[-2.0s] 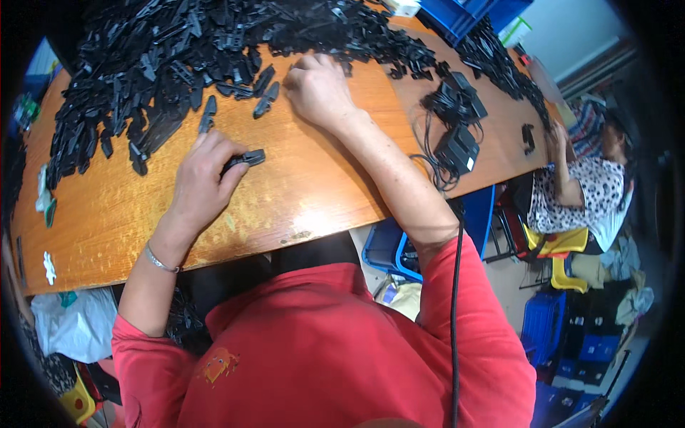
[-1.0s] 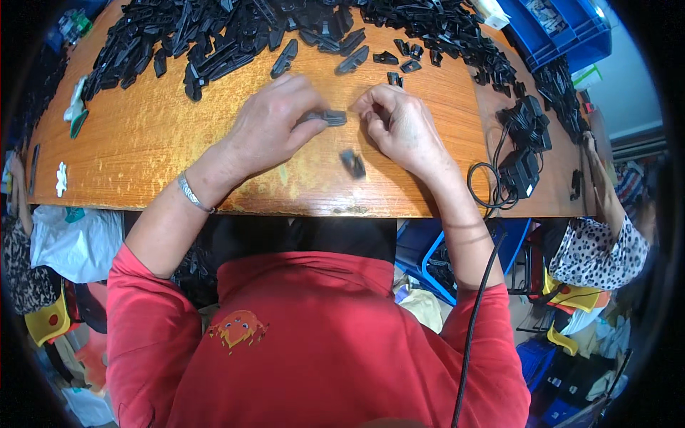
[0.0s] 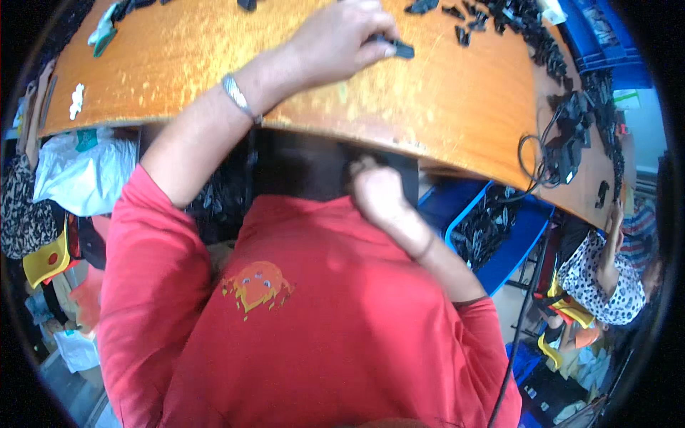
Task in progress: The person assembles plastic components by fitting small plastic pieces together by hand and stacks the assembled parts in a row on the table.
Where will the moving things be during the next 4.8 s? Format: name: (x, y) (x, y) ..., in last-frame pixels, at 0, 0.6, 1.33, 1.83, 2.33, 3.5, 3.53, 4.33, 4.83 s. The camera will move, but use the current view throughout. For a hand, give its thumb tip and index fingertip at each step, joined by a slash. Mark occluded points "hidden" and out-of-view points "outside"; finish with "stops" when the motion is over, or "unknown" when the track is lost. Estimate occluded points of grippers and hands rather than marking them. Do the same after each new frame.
long black plastic piece: (390, 46) (393, 43) (392, 45) (385, 40) (387, 73) stops
long black plastic piece: (424, 4) (424, 4) (424, 4) (424, 4) (428, 2) (420, 21) (423, 21) (409, 39) (412, 38)
small black plastic cap: hidden hidden (430, 57) (399, 41) (410, 74) stops
small black plastic cap: (462, 35) (462, 35) (462, 35) (462, 35) (461, 29) (457, 55) (456, 55) (437, 65) (440, 36)
left hand: (389, 52)/(387, 40) (387, 52)/(388, 38) (370, 50)/(367, 34) (374, 50)/(368, 38) (425, 13)/outside (412, 15)/(420, 9) (413, 18)/(424, 11) (387, 40)/(384, 27) (389, 44)/(386, 31)
right hand: (358, 180)/(357, 174) (347, 194)/(342, 174) (420, 74)/(431, 61) (391, 57)/(400, 47) (451, 32)/(463, 27) (447, 63)/(459, 60) (447, 65)/(461, 65) (434, 80)/(430, 66) (431, 52)/(433, 42)

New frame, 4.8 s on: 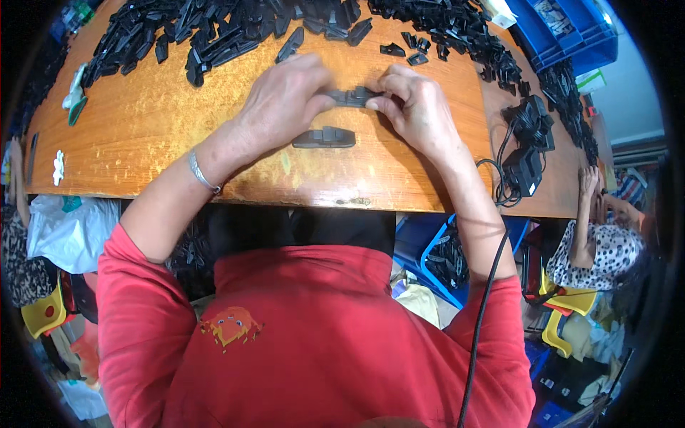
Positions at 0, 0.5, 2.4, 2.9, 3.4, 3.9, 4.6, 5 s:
long black plastic piece: (345, 97) (339, 127) stops
long black plastic piece: (290, 45) (294, 43) (341, 89) (342, 96) (338, 110) stops
long black plastic piece: hidden hidden (329, 32) (329, 32) (335, 36) (358, 71) (354, 68) (353, 97)
small black plastic cap: (366, 95) (358, 130) stops
small black plastic cap: (392, 49) (393, 53) (365, 91) (355, 95) (354, 114) stops
small black plastic cap: (417, 59) (417, 59) (417, 59) (417, 59) (415, 63) (395, 76) (365, 68) (367, 99)
left hand: (328, 103)/(324, 90) (301, 59)/(292, 40) (330, 94)/(327, 79) (329, 97)/(325, 84) (324, 39)/(332, 25) (353, 63)/(350, 57) (344, 75)/(338, 63) (338, 60)/(350, 53)
right hand: (369, 103)/(370, 92) (395, 54)/(396, 40) (367, 102)/(370, 86) (357, 103)/(357, 87) (411, 64)/(412, 55) (387, 82)/(402, 75) (364, 81)/(371, 69) (389, 65)/(396, 55)

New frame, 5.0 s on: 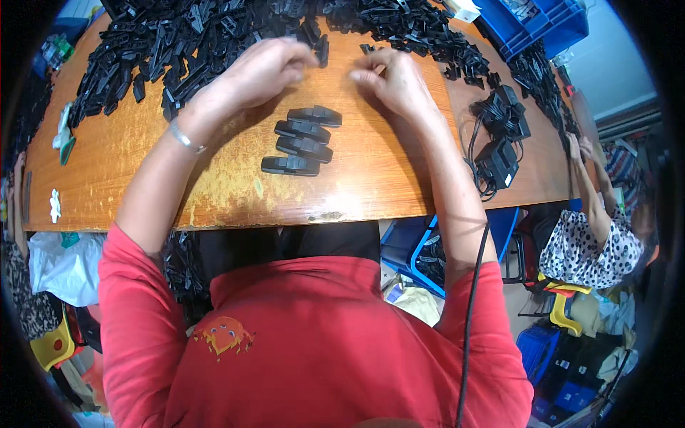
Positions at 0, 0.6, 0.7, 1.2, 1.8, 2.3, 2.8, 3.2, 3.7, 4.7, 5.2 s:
long black plastic piece: (322, 50) (334, 65) (330, 64) (325, 74) (325, 89) (327, 82) (326, 88) (316, 94) (313, 107) stops
long black plastic piece: hidden hidden hidden hidden hidden hidden hidden hidden (307, 42) (311, 77) (305, 79)
small black plastic cap: (367, 49) (360, 57) (357, 55) (359, 80) (343, 82) (357, 73) (347, 84) (328, 93) (328, 107) stops
small black plastic cap: (383, 55) (383, 55) (383, 55) (383, 55) (383, 55) (383, 55) (383, 55) (383, 55) (380, 53) (362, 85) (330, 74)
left hand: (300, 80)/(312, 71) (331, 69)/(342, 51) (330, 73)/(338, 54) (329, 71)/(334, 55) (328, 70)/(336, 57) (323, 94)/(309, 81) (315, 87)/(309, 78) (308, 91)/(307, 81) (298, 51)/(295, 42) (310, 77)/(315, 58) (302, 82)/(299, 72)
right hand: (351, 78)/(358, 66) (358, 59)/(366, 54) (354, 63)/(364, 60) (345, 93)/(358, 84) (335, 92)/(338, 82) (351, 83)/(357, 74) (346, 96)/(348, 81) (331, 99)/(334, 84) (371, 54)/(379, 47) (361, 93)/(369, 82) (336, 87)/(341, 73)

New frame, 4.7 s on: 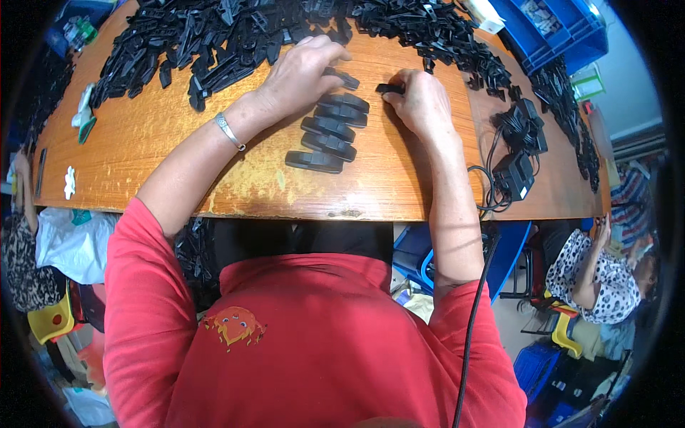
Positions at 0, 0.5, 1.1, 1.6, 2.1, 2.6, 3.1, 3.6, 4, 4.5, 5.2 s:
long black plastic piece: (340, 77) (334, 78) (333, 96) stops
long black plastic piece: hidden hidden hidden (328, 49) (331, 63) (338, 72) (333, 84) stops
long black plastic piece: hidden hidden hidden hidden (346, 44) (346, 44) (346, 44) (348, 48) (344, 54) (346, 65) (345, 61)
small black plastic cap: (389, 89) (358, 75) (347, 94) stops
small black plastic cap: (428, 65) (428, 65) (416, 61) (406, 58) (367, 77) (358, 68) (345, 85) stops
small black plastic cap: hidden hidden hidden hidden hidden hidden hidden (408, 54) (382, 73) (377, 62) (361, 59)
left hand: (337, 77)/(344, 58) (329, 81)/(327, 72) (326, 62)/(327, 53) (331, 47)/(322, 49) (326, 61)/(329, 49) (325, 75)/(322, 64) (318, 75)/(324, 68) (353, 45)/(341, 34) (344, 49)/(338, 37) (329, 67)/(323, 56) (330, 63)/(323, 54)
right hand: (386, 96)/(394, 86) (362, 88)/(368, 76) (400, 69)/(406, 63) (396, 61)/(399, 53) (367, 85)/(373, 72) (359, 79)/(365, 67) (363, 76)/(367, 68) (407, 61)/(408, 53) (384, 66)/(385, 61) (378, 72)/(381, 63) (363, 67)/(364, 51)

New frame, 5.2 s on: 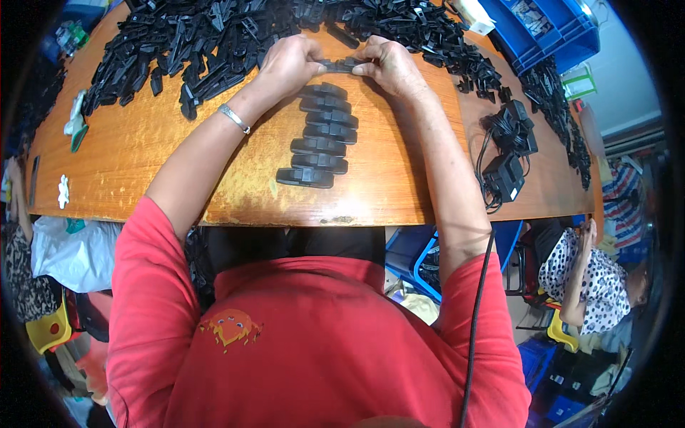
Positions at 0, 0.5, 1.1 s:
long black plastic piece: (335, 66) (333, 66) (336, 86)
small black plastic cap: (351, 64) (347, 63) (350, 87)
left hand: (320, 69)/(314, 60) (322, 68)/(316, 59) (337, 45)/(345, 33)
right hand: (353, 72)/(354, 56) (349, 72)/(351, 57) (406, 52)/(410, 46)

